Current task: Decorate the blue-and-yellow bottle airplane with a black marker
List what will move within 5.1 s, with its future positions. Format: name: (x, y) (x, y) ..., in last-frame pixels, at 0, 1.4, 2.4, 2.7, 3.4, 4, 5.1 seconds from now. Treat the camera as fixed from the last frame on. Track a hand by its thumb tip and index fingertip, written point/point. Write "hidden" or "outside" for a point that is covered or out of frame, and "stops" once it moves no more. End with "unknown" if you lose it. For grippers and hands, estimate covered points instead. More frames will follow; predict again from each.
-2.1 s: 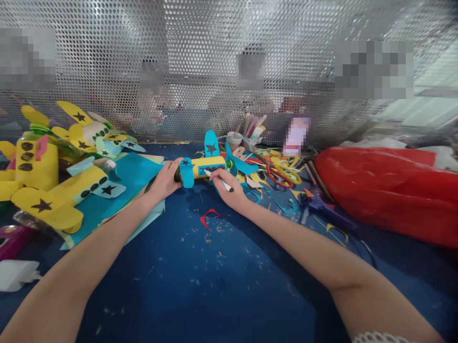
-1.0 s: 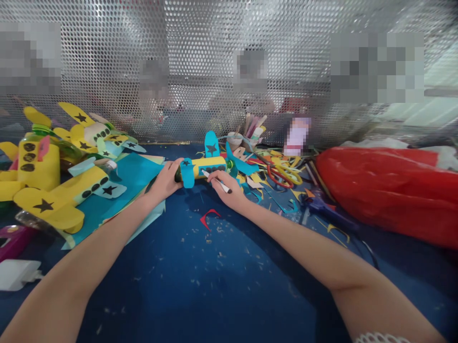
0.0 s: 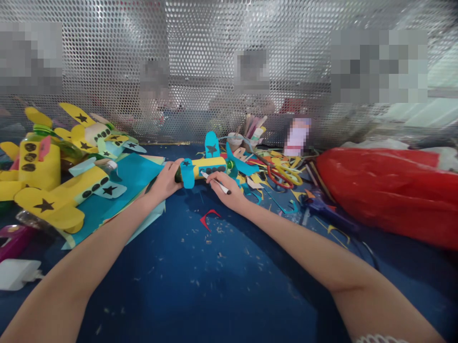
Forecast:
white-barreled black marker: (216, 183) (225, 176) (225, 181) (222, 183) (222, 186) (222, 183) (223, 183)
right hand: (211, 180)/(208, 184) (221, 172)/(218, 172) (218, 175)/(214, 177) (216, 178)/(214, 178) (214, 180)/(215, 181) (215, 177)/(215, 179) (214, 178)/(218, 181)

